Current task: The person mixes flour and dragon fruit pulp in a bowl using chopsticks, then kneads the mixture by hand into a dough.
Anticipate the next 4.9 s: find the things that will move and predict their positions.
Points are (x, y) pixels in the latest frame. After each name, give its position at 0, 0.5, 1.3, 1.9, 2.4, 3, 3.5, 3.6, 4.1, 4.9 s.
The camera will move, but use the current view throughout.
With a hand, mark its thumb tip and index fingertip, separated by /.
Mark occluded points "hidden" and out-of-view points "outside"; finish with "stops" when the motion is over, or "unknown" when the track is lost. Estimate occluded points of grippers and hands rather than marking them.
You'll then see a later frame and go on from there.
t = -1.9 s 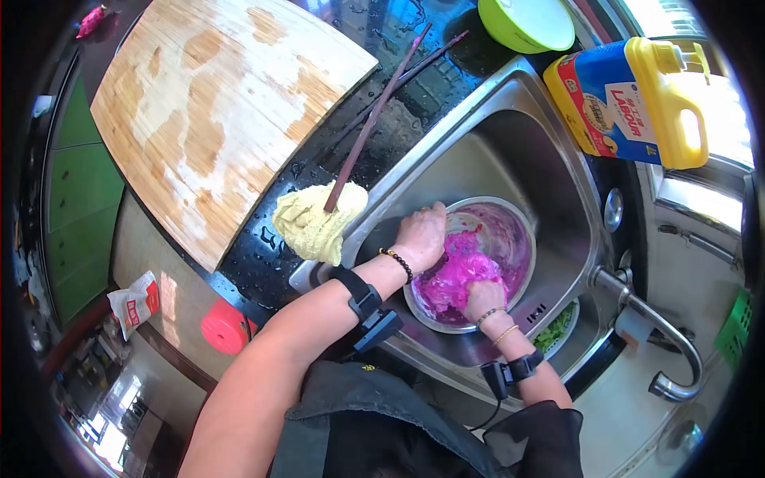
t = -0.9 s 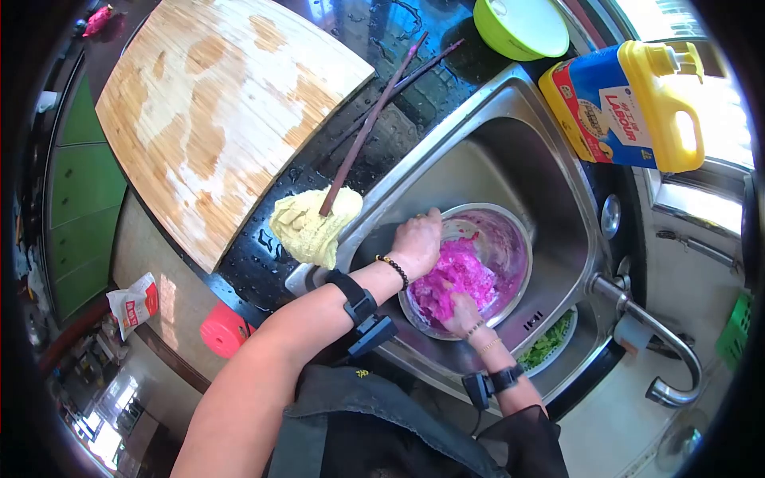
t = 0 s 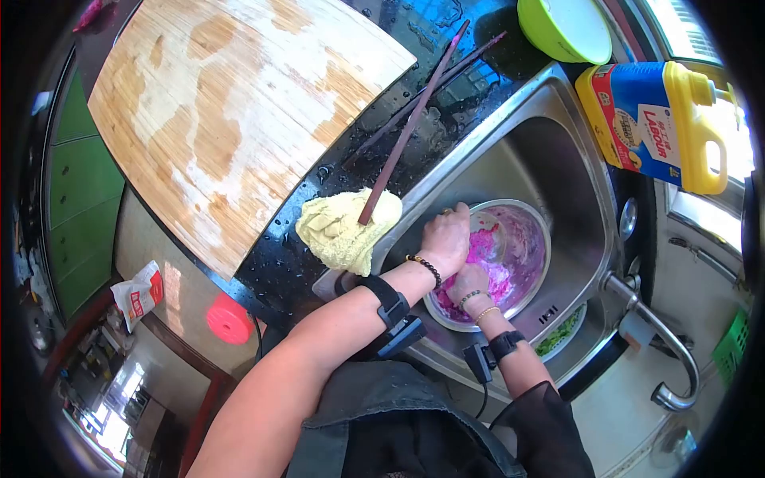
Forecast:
right hand: (452, 286)/(456, 279) (449, 269)/(449, 268) (484, 271)/(498, 252) (476, 290)/(472, 256) (452, 298)/(454, 295) (437, 262)/(442, 262) (456, 285)/(452, 268) (471, 303)/(466, 283) (453, 269)/(450, 244) (468, 294)/(472, 292)

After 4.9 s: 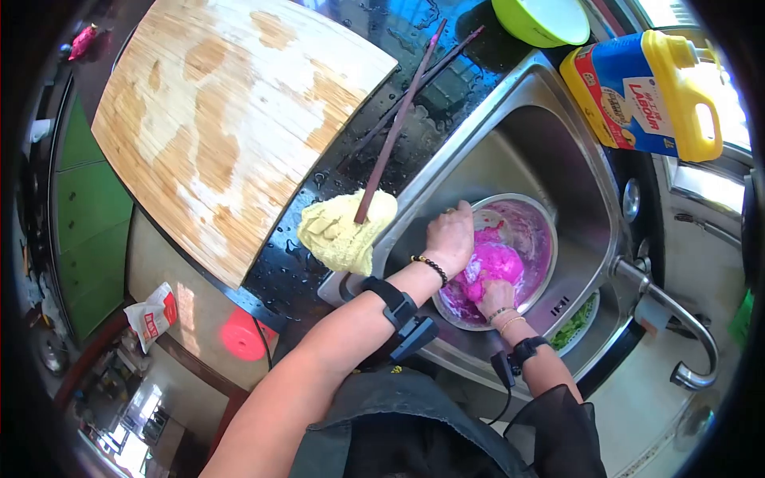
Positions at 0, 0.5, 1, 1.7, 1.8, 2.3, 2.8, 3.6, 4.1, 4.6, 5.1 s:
pink dough: (491, 265) (490, 260) (484, 276) (487, 264) (482, 267) (481, 258) (478, 257) (482, 258) (489, 286) (487, 266) (486, 254)
right hand: (478, 292)/(482, 289) (473, 274)/(474, 267) (472, 298)/(473, 285) (503, 262)/(510, 261) (492, 270)/(495, 266) (455, 281)/(456, 282) (449, 262)/(451, 254) (493, 246)/(493, 221) (488, 303)/(491, 285) (481, 285)/(484, 264) (479, 244)/(481, 227)

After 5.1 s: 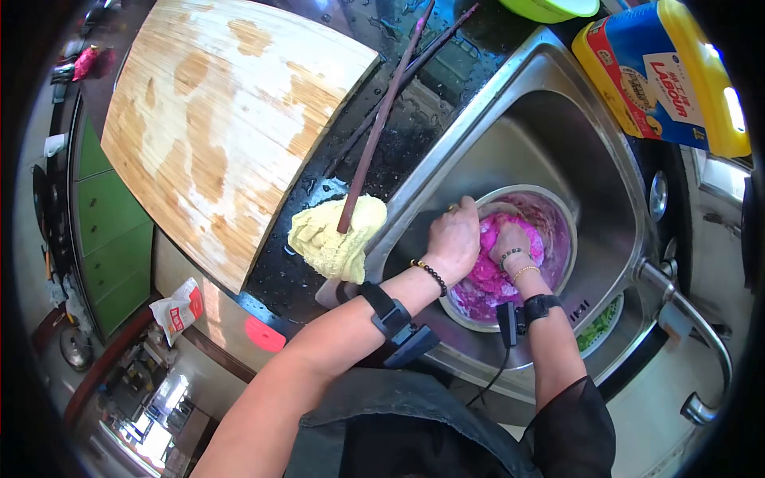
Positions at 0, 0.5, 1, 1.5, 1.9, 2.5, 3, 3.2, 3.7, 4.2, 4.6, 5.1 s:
pink dough: (503, 252) (498, 262) (503, 252) (501, 268) (491, 264) (499, 244) (497, 249) (502, 248) (492, 262) (499, 266) (503, 253) (498, 264)
steel mixing bowl: (507, 258) (509, 269) (509, 258) (513, 267) (508, 263) (511, 257) (509, 262) (510, 259) (505, 263) (512, 264) (513, 261) (515, 272)
right hand: (496, 242)/(499, 223) (495, 266)/(504, 236) (521, 252)/(538, 238) (511, 283)/(522, 266) (470, 285)/(478, 274) (498, 243)/(506, 224) (501, 275)/(517, 237) (519, 263)/(538, 219) (479, 266)/(493, 252) (481, 287)/(489, 288) (476, 252)/(477, 255) (488, 278)/(489, 267)

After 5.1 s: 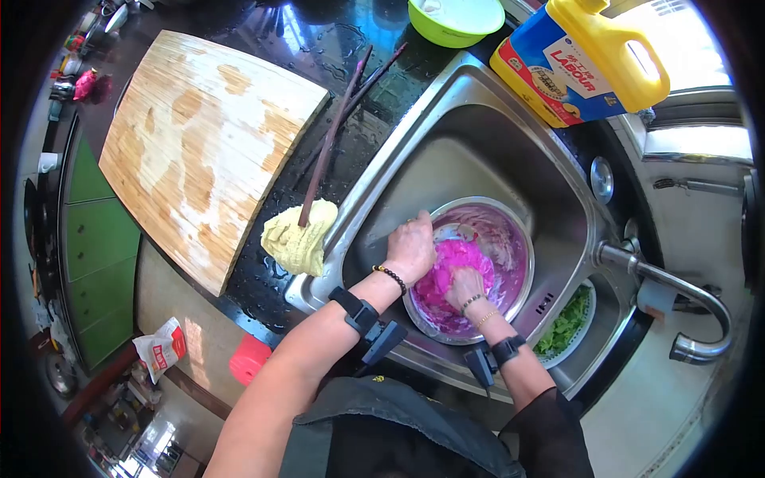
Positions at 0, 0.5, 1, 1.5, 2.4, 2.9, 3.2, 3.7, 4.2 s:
right hand: (449, 286)/(449, 275) (436, 249)/(436, 231) (461, 315)/(459, 304) (444, 292)/(446, 274) (457, 270)/(448, 235) (483, 271)/(486, 258) (475, 224)/(471, 222) (424, 270)/(420, 253) (425, 288)/(416, 279)

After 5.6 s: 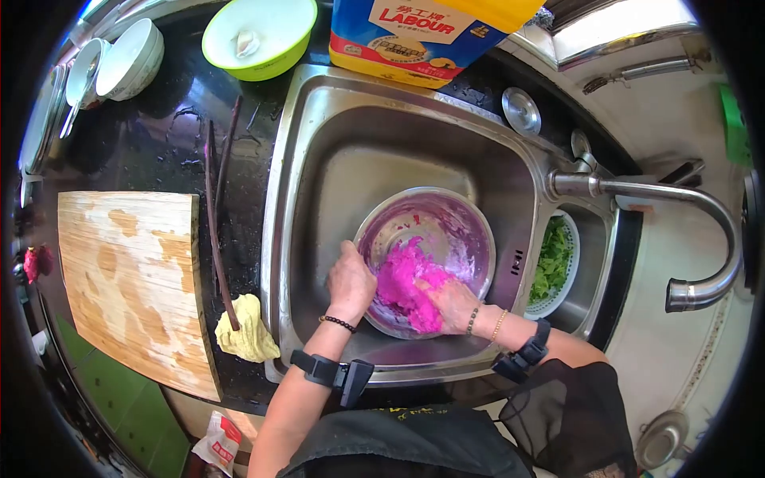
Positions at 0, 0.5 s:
right hand: (424, 309)/(419, 279) (409, 302)/(409, 300)

